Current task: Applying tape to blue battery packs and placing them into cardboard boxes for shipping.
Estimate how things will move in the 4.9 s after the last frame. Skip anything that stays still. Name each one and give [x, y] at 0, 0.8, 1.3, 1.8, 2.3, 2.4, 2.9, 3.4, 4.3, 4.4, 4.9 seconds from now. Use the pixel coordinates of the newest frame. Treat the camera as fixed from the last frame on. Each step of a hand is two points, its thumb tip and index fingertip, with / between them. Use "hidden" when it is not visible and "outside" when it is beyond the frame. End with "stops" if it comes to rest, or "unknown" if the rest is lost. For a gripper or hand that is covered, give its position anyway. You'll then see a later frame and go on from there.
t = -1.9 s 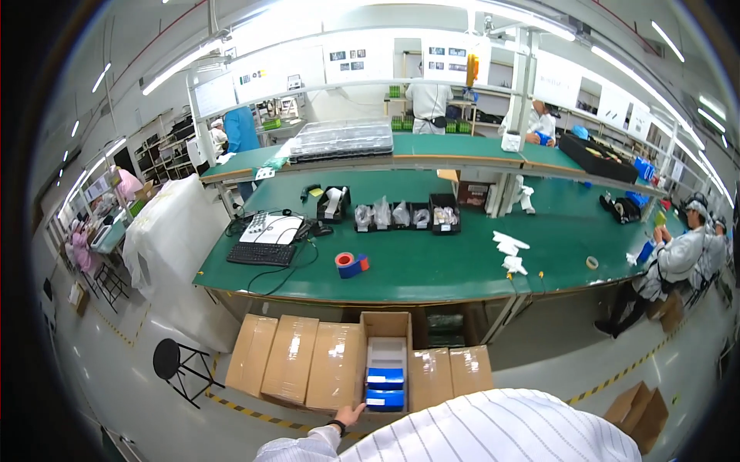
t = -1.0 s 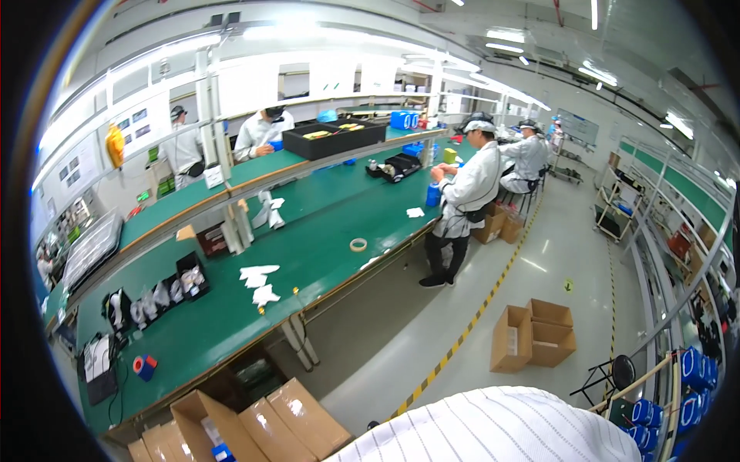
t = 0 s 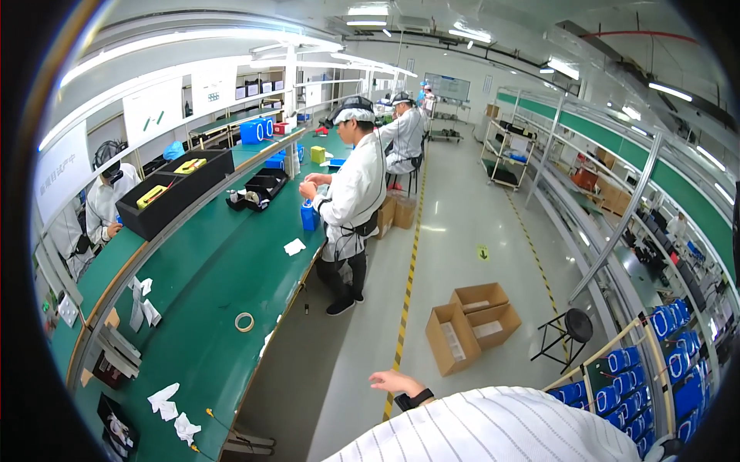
blue battery pack with wires: hidden hidden [152, 250] [152, 250] [152, 250] [152, 250] [152, 250] [147, 281] [163, 324] [160, 327] [153, 350]
left hand: outside outside [302, 451]/[308, 458] outside/[338, 461] [302, 452]/[300, 458] [255, 437]/[255, 442] [160, 332]/[164, 337] [183, 308]/[184, 307] [204, 394]/[208, 383] stops
right hand: [371, 386]/[370, 379] [333, 357]/[332, 354] [283, 335]/[280, 334] [254, 333]/[247, 328] [219, 320]/[217, 309] [207, 310]/[206, 298] [179, 307]/[184, 283] [182, 304]/[186, 293] [231, 372]/[222, 360] [231, 376]/[220, 363] [229, 381]/[218, 363]

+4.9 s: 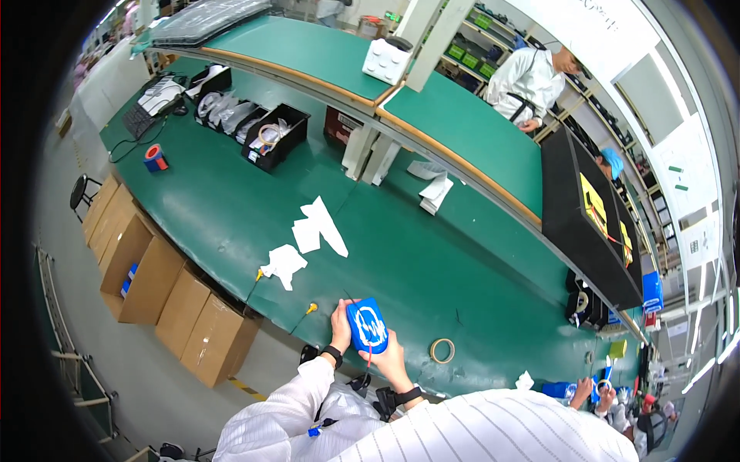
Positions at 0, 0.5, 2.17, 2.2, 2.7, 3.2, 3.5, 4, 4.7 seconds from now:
blue battery pack with wires: [367, 325] [370, 323] [435, 336] [437, 336] [430, 337] [424, 337] [417, 333] [409, 331] [420, 332]
roll of beige masking tape: [442, 350] [442, 350] [444, 347] [446, 346] [517, 317] [499, 310] [531, 347] [451, 354] [441, 362]
left hand: [340, 299]/[356, 302] [339, 323]/[343, 310] [369, 338]/[369, 340] [369, 337]/[369, 340] [372, 338]/[373, 344] [369, 340]/[374, 342] [368, 344]/[372, 349] [365, 345]/[369, 352] [379, 353]/[381, 348]
right hand: [358, 352]/[383, 329] [368, 372]/[367, 357] [432, 357]/[436, 355] [436, 355]/[439, 354] [497, 327]/[501, 324] [479, 329]/[483, 323] [518, 368]/[518, 363] [440, 371]/[441, 366] [421, 376]/[430, 367]

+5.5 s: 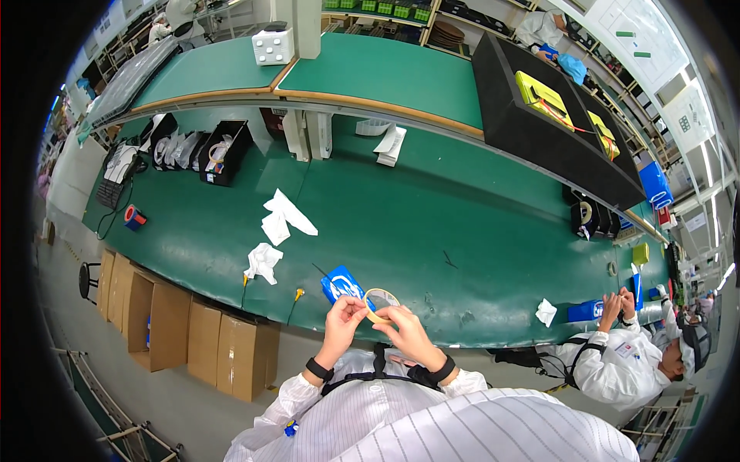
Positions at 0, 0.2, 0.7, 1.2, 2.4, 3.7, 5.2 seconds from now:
roll of beige masking tape: [380, 306] [381, 306] [383, 302] [399, 299] [373, 302] [368, 301] hidden
left hand: [365, 310]/[362, 307] [365, 311]/[361, 308] [368, 317]/[365, 316] [356, 305]/[352, 290] [358, 303]/[360, 299] [361, 304]/[358, 299] [353, 304]/[357, 307]
right hand: [375, 328]/[379, 318] [376, 327]/[379, 318] [378, 315]/[381, 298] [400, 299]/[401, 299] [371, 296]/[375, 299] [368, 302]/[373, 303] [365, 305]/[364, 299]

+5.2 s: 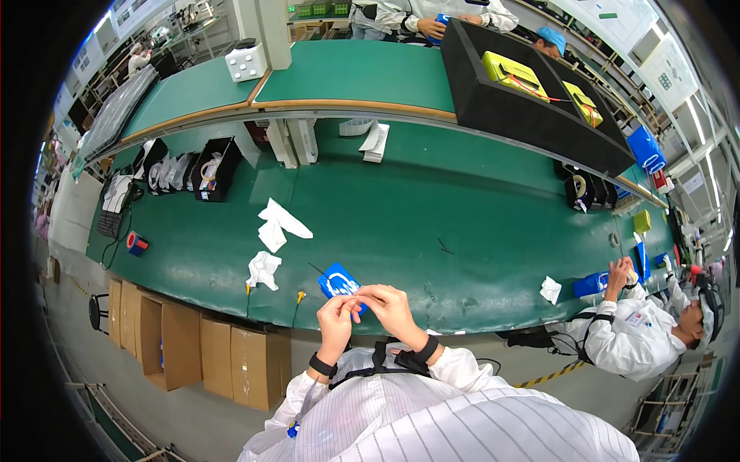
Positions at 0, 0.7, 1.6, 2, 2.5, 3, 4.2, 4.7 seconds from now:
roll of beige masking tape: hidden [358, 292] [366, 294] [368, 301] [371, 299] [372, 293] [363, 295] [374, 287]
left hand: [351, 299]/[355, 301] [354, 300]/[353, 299] [355, 300]/[351, 297] [345, 291]/[343, 291] [347, 295]/[348, 295] [354, 296]/[352, 290] [359, 301]/[359, 300] [369, 311]/[358, 306]
right hand: [362, 298]/[360, 292] [366, 294]/[364, 282] [368, 312]/[370, 303] [373, 316]/[379, 313] [369, 316]/[371, 305] [365, 308]/[369, 302] [368, 301]/[367, 292] [378, 298]/[379, 271]

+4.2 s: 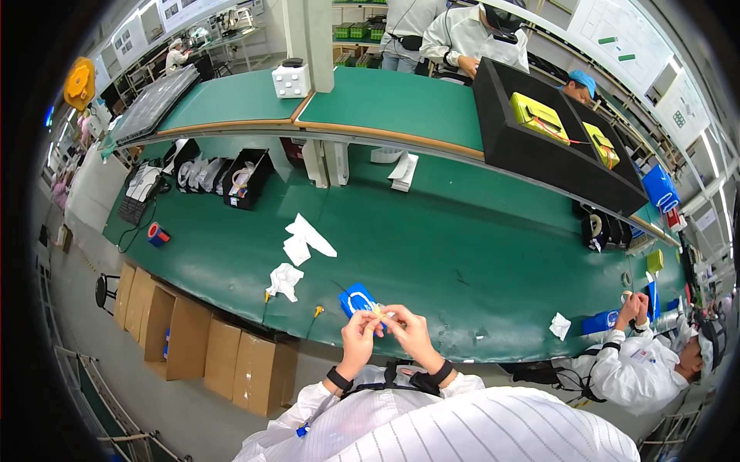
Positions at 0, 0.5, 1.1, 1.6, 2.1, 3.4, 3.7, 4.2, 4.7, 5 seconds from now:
roll of beige masking tape: [380, 314] [393, 307] [395, 309] [383, 315] [387, 314] [389, 318] hidden hidden hidden hidden
right hand: [385, 320]/[384, 312] [396, 318]/[398, 292] [393, 321]/[395, 302] [379, 328]/[379, 311] [389, 323]/[392, 316] [381, 318]/[383, 310] [389, 318]/[391, 311] [392, 311]/[391, 299] [402, 305]/[399, 289] [399, 307]/[398, 291]

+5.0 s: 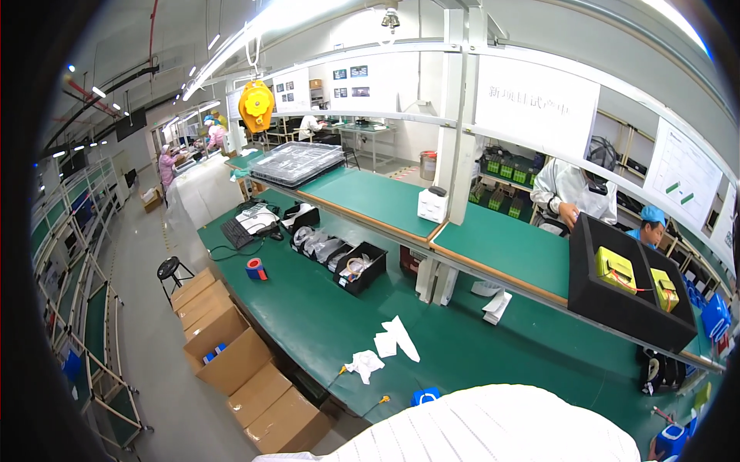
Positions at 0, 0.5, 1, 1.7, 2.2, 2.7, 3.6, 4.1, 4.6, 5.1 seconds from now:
left hand: [441, 422]/[438, 420] [438, 418]/[435, 414] [431, 413]/[429, 411] [429, 412]/[430, 412] [431, 412]/[432, 412] [445, 415]/[441, 417] [440, 418]/[439, 416] stops
right hand: [463, 415]/[465, 403] [443, 422]/[447, 422] [443, 427]/[449, 425] [441, 425]/[446, 417] [440, 413]/[441, 409] [454, 416]/[450, 414] [452, 418]/[450, 413] [456, 415]/[457, 405] [461, 419]/[476, 400] [455, 422]/[462, 411]

